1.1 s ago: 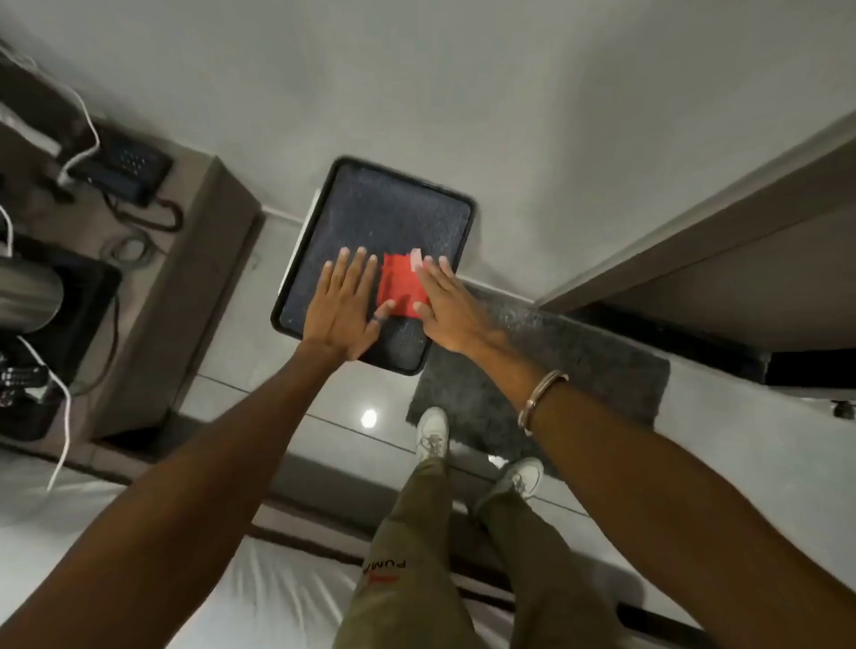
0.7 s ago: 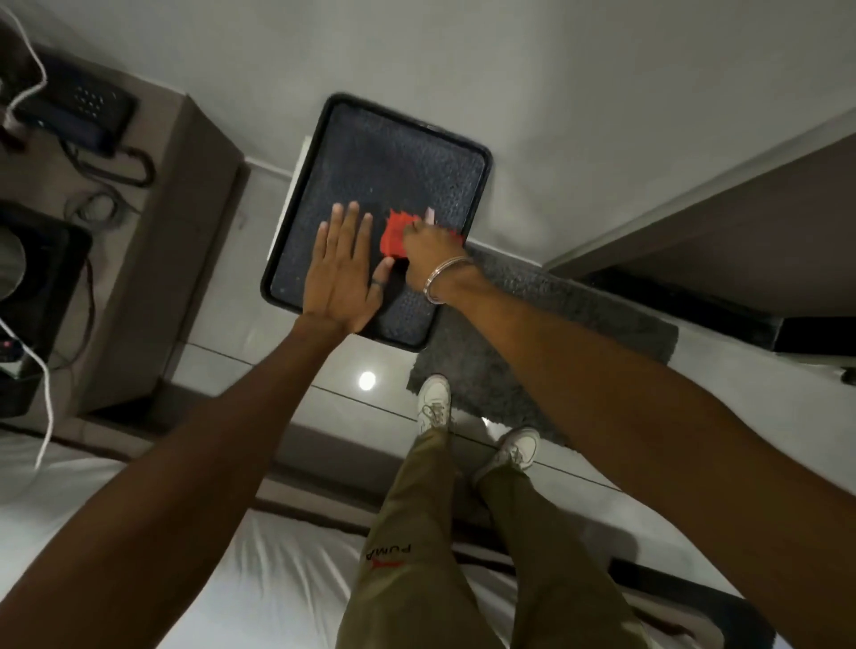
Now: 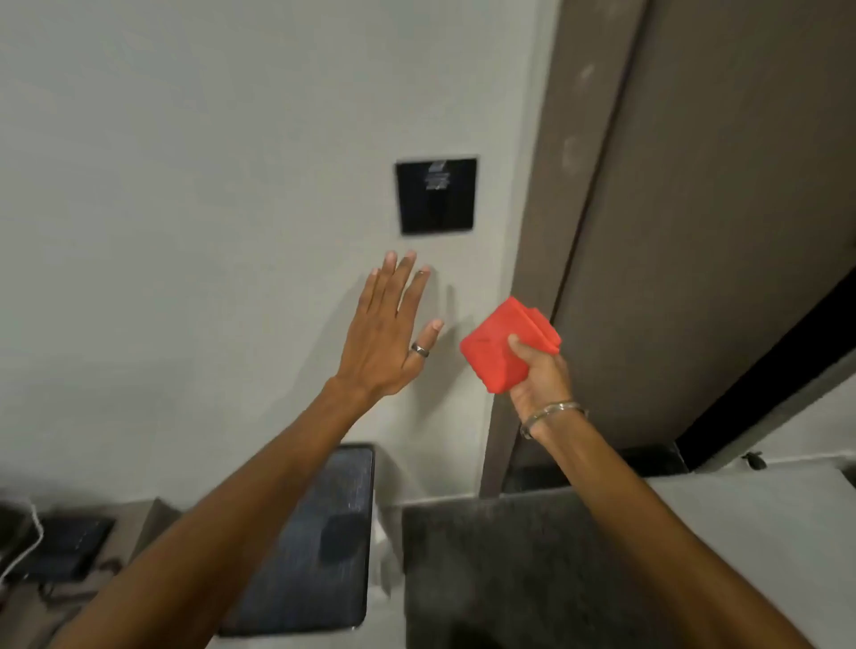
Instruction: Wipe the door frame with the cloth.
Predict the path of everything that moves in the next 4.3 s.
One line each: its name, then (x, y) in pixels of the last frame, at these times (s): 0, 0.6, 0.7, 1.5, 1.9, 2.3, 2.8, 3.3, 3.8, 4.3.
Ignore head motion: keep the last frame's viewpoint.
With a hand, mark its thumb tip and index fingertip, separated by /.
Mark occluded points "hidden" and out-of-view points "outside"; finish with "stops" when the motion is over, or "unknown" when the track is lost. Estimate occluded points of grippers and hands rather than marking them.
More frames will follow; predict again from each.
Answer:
red folded cloth: (510, 344) (571, 154) (580, 148) (576, 151) (580, 122) outside outside outside outside outside
left hand: (439, 310)/(423, 259) (486, 72)/outside (477, 3)/outside outside outside outside outside outside outside unknown
right hand: (515, 336)/(527, 314) (511, 195)/(557, 126) (527, 181)/(570, 118) (524, 189)/(567, 120) (526, 155)/(571, 88) outside outside outside outside unknown

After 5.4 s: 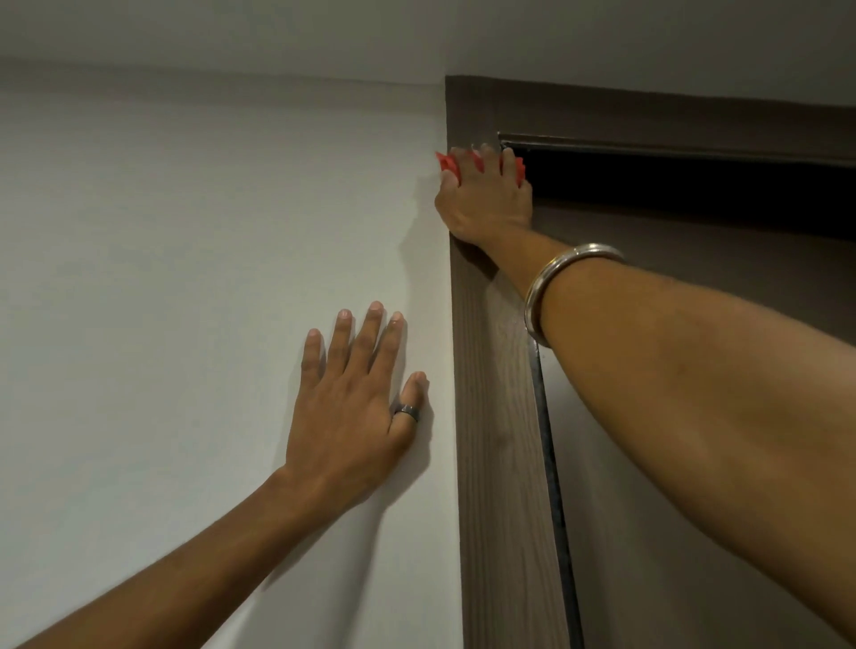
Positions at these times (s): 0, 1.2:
red folded cloth: (480, 167) outside
right hand: (447, 178)/(461, 151) outside

